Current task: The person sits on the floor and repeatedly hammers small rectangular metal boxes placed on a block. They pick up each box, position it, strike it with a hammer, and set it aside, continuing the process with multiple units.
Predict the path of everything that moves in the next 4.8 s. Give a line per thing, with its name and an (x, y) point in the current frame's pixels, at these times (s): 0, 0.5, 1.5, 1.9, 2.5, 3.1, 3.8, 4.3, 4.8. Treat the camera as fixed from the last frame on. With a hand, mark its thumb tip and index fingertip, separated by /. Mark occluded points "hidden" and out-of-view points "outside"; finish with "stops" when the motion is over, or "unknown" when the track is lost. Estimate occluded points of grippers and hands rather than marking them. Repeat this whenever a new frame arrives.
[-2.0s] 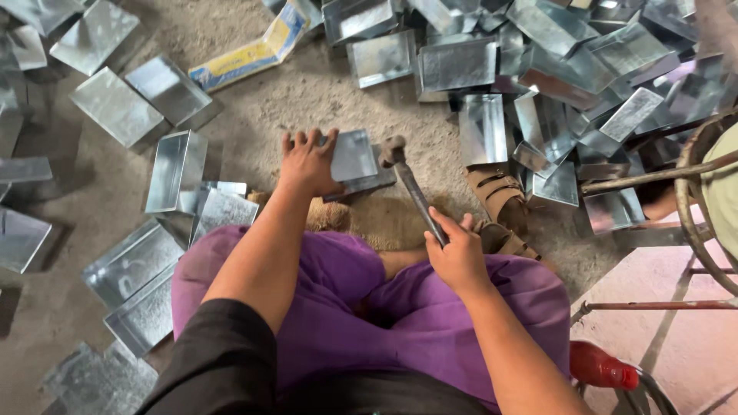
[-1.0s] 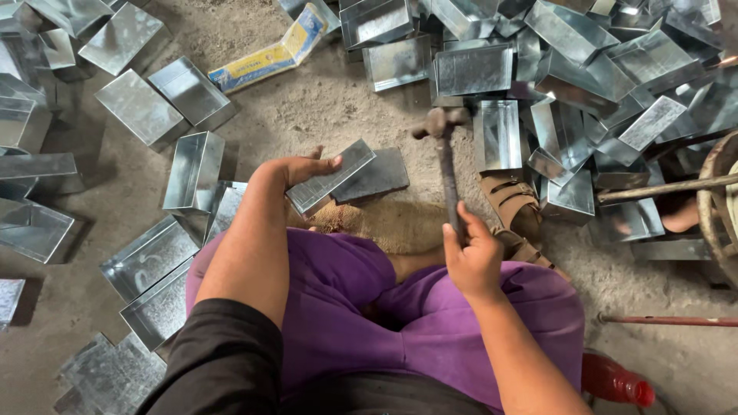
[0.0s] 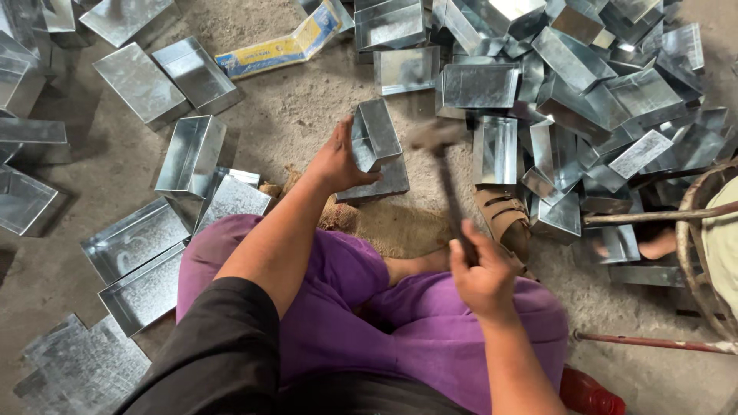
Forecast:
ball-peen hammer: (446, 184) (453, 188) (451, 193) (447, 189) (404, 214) (594, 184) (700, 320) (459, 186) (576, 163)
rectangular sheet-metal box: (374, 135) (380, 136) (353, 164) (351, 160) (359, 156) (357, 164) (366, 164) (359, 166) (392, 163)
left hand: (378, 178)/(344, 113) (378, 180)/(352, 112) (380, 177)/(353, 127) (339, 172)/(345, 120) (333, 147)/(335, 135) (365, 160)/(373, 150) (370, 163)/(383, 151) (368, 159)/(379, 151) (370, 159)/(369, 141)
right hand: (459, 242)/(471, 223) (454, 244)/(467, 224) (452, 241)/(465, 218) (452, 241)/(465, 218) (425, 253)/(429, 232) (541, 258)/(570, 242) (641, 308)/(665, 304) (456, 234)/(469, 217) (526, 247)/(550, 228)

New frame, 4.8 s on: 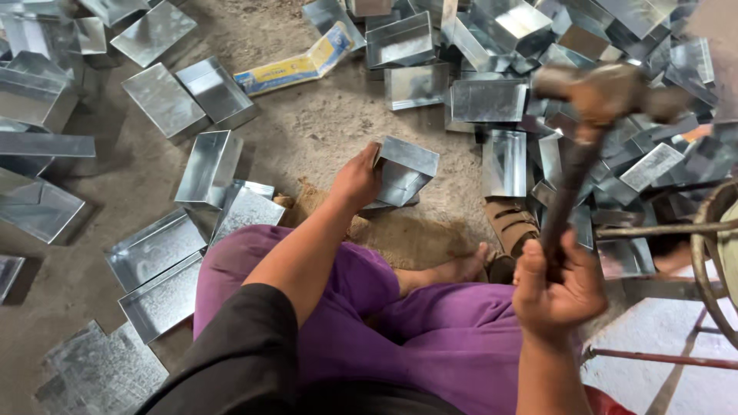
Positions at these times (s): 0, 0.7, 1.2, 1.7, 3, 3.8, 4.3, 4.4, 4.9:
ball-peen hammer: (577, 167) (424, 157) (515, 207) (429, 214) (435, 195) (482, 192) (430, 201) (440, 198) (428, 192)
rectangular sheet-metal box: (400, 171) (399, 174) (371, 184) (370, 173) (348, 192) (361, 173) (363, 171) (364, 173) (349, 188)
left hand: (379, 167)/(377, 150) (378, 167)/(378, 151) (373, 162)/(369, 157) (369, 208)/(379, 146) (360, 188)/(335, 162) (356, 205)/(361, 146) (357, 202)/(362, 143) (358, 203)/(358, 144) (359, 191)/(336, 163)
right hand: (530, 249)/(553, 231) (440, 210)/(450, 186) (485, 239)/(490, 229) (445, 252)/(452, 239) (445, 237)/(454, 221) (469, 226)/(475, 224) (444, 238)/(450, 221) (449, 235)/(454, 224) (440, 233)/(447, 218)

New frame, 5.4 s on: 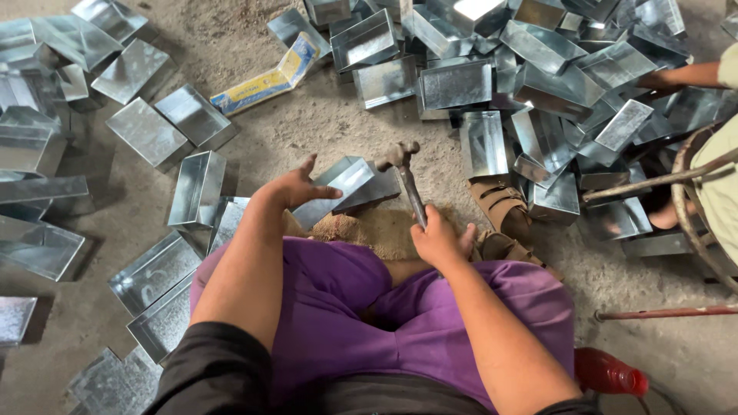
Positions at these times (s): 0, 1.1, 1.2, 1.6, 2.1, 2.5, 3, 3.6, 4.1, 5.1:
ball-peen hammer: (411, 188) (431, 179) (433, 178) (403, 197) (419, 180) (423, 175) (421, 177) (399, 204) (396, 209) (412, 224)
rectangular sheet-metal box: (332, 191) (334, 180) (334, 177) (331, 175) (332, 174) (341, 171) (334, 174) (386, 194) hidden hidden
rectangular sheet-metal box: (197, 189) (197, 189) (197, 189) (197, 189) (197, 189) (197, 189) (197, 189) (197, 189) (197, 189) (243, 168)
left hand: (339, 197)/(310, 152) (361, 176)/(329, 151) (359, 175)/(330, 151) (349, 171)/(331, 147) (351, 189)/(346, 149) (350, 202)/(327, 147) (342, 207)/(327, 147) (373, 214)/(394, 150) (442, 160)/(449, 109) (247, 180)/(245, 176)
right hand: (416, 226)/(420, 213) (426, 202)/(426, 211) (428, 202)/(428, 211) (414, 216)/(422, 205) (423, 208)/(427, 216) (425, 206)/(427, 214) (424, 207)/(429, 205) (397, 225)/(406, 222) (393, 228)/(404, 224) (406, 227)/(404, 223)

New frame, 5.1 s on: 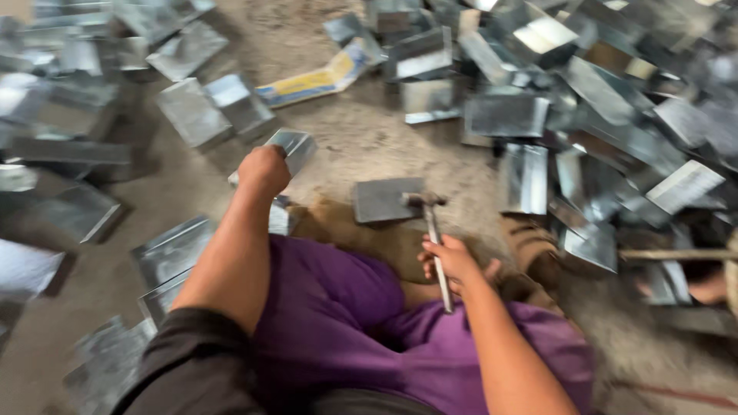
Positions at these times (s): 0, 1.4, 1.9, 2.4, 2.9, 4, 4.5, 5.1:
ball-peen hammer: (435, 240) (439, 209) (446, 209) (455, 214) (527, 182) (448, 154) (519, 181) (466, 199)
rectangular sheet-metal box: (280, 156) (377, 179) (378, 186) (386, 185) (373, 171) (417, 181) (379, 176) (383, 182)
left hand: (282, 168)/(280, 164) (368, 209)/(371, 148) (369, 221)/(367, 157) (371, 169)/(377, 161) (385, 172)/(395, 163) (394, 177)/(395, 164) (383, 173)/(395, 164) (385, 174)/(394, 171)
right hand: (427, 242)/(426, 238) (446, 235)/(452, 213) (449, 237)/(457, 218) (457, 241)/(464, 222) (502, 219)/(504, 212) (456, 183)/(461, 178) (499, 216)/(506, 209) (460, 222)/(469, 218)

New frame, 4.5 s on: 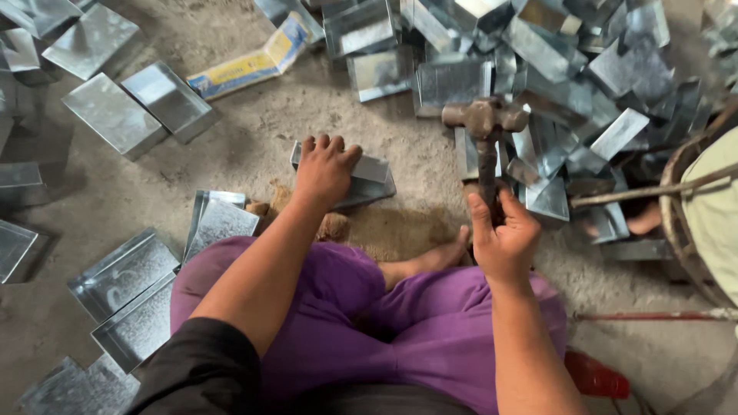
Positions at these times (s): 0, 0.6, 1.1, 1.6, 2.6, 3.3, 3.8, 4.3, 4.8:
ball-peen hammer: (487, 161) (433, 182) (435, 182) (521, 179) (454, 185) (449, 187) (462, 163) (420, 173) (416, 180)
rectangular sheet-metal box: (343, 167) (344, 173) (345, 166) (331, 184) (337, 172) (335, 185) (329, 173) stops
left hand: (346, 163)/(357, 152) (348, 164)/(356, 159) (360, 178)/(343, 133) (340, 183)/(313, 142) (356, 194)/(336, 145) (325, 177)/(310, 150) (338, 164)/(348, 155) stops
right hand: (471, 198)/(476, 190) (430, 206)/(437, 200) (433, 209)/(436, 206) (500, 212)/(498, 207) (446, 199)/(444, 198) (442, 200)/(440, 196) (459, 197)/(459, 194) (421, 199)/(429, 188) (417, 202)/(427, 187)

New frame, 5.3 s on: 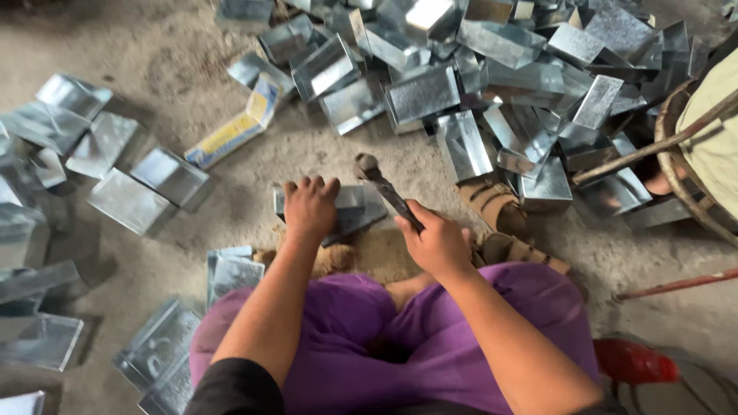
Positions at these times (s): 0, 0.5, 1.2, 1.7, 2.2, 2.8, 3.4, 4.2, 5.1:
ball-peen hammer: (392, 198) (398, 197) (393, 204) (410, 193) (489, 173) (398, 190) (394, 206) (416, 180) (404, 233)
rectangular sheet-metal box: (321, 205) (325, 206) (325, 203) (330, 207) (326, 227) (312, 221) (316, 224) (319, 204) (317, 199)
left hand: (329, 193)/(333, 188) (330, 194)/(334, 191) (332, 194)/(336, 188) (342, 206)/(322, 179) (331, 230)/(302, 189) (313, 216)/(291, 200) (321, 223)/(299, 193) (332, 238)/(311, 176) (323, 229)/(310, 174)
right hand: (398, 217)/(402, 201) (405, 219)/(409, 205) (400, 226)/(409, 209) (413, 218)/(417, 218) (480, 216)/(479, 208) (405, 224)/(409, 218) (401, 229)/(407, 224) (419, 208)/(423, 199) (399, 239)/(402, 241)

